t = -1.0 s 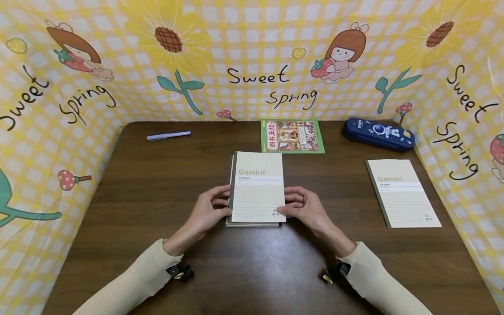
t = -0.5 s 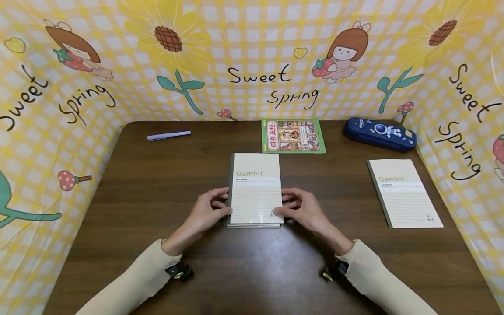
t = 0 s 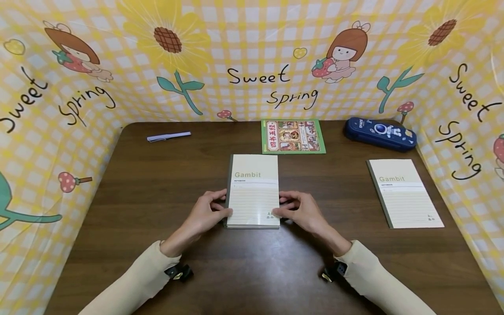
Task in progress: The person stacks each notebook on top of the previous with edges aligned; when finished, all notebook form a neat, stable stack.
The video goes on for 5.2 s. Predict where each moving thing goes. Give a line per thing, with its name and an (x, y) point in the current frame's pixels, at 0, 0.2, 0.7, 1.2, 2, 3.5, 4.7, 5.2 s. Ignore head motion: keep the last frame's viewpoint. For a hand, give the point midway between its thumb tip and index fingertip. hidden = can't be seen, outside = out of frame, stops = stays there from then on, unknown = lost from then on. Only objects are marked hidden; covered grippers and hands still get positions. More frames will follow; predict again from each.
cream Gambit notebook: (404, 192) (404, 192) (404, 192) (404, 192) (404, 192) (392, 193) (345, 198) (342, 198)
left hand: (221, 200) (221, 200) (225, 189) (263, 189) (336, 211) (364, 227) (319, 232) (322, 227)
right hand: (267, 202) (267, 202) (274, 201) (304, 202) (363, 213) (382, 224) (343, 225) (342, 221)

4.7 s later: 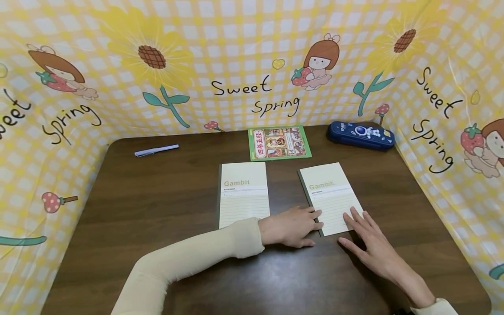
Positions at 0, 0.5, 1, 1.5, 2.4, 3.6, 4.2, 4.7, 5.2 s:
cream Gambit notebook: (332, 198) (328, 197) (329, 198) (330, 197) (335, 200) (269, 196) (248, 195) (242, 195) (242, 196)
left hand: (310, 233) (312, 228) (308, 195) (302, 189) (298, 186) (234, 192) (216, 192) (213, 190) (212, 190)
right hand: (332, 225) (331, 220) (341, 195) (343, 196) (344, 199) (283, 193) (262, 193) (257, 194) (257, 196)

